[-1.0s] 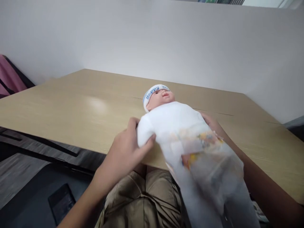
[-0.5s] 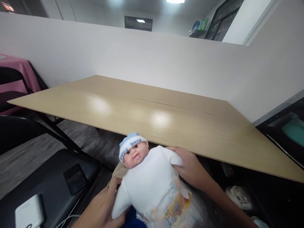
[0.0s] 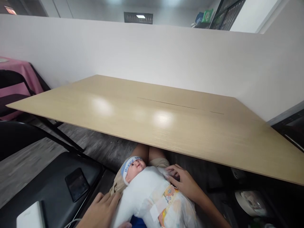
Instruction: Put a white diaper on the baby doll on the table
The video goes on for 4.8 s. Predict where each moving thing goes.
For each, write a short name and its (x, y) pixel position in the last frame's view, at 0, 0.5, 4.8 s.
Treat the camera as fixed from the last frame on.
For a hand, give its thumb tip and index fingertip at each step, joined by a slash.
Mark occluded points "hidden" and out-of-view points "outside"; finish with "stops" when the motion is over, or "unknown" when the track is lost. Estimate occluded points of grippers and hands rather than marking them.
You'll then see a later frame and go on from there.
white printed diaper: (173, 208) (173, 212) (153, 156)
left hand: (128, 215)/(123, 201) (170, 212)/(170, 196) (181, 222)/(178, 196)
right hand: (167, 176)/(164, 174) (171, 184)/(170, 183) unknown

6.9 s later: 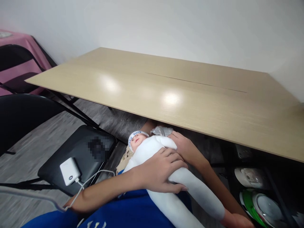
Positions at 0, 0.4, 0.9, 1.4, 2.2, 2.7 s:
baby doll in white outfit: (153, 160) (153, 159) (154, 160) (154, 161) (171, 170) (178, 124)
left hand: (189, 193)/(188, 169) (192, 202)/(192, 176) (190, 203)/(190, 181) (188, 214)/(194, 196) (143, 166)/(141, 140) (160, 116)/(158, 106)
right hand: (168, 144)/(169, 145) (167, 146)/(168, 143) (170, 147)/(169, 141) (169, 147)/(167, 139) (190, 146)/(192, 134) (201, 116)/(205, 113)

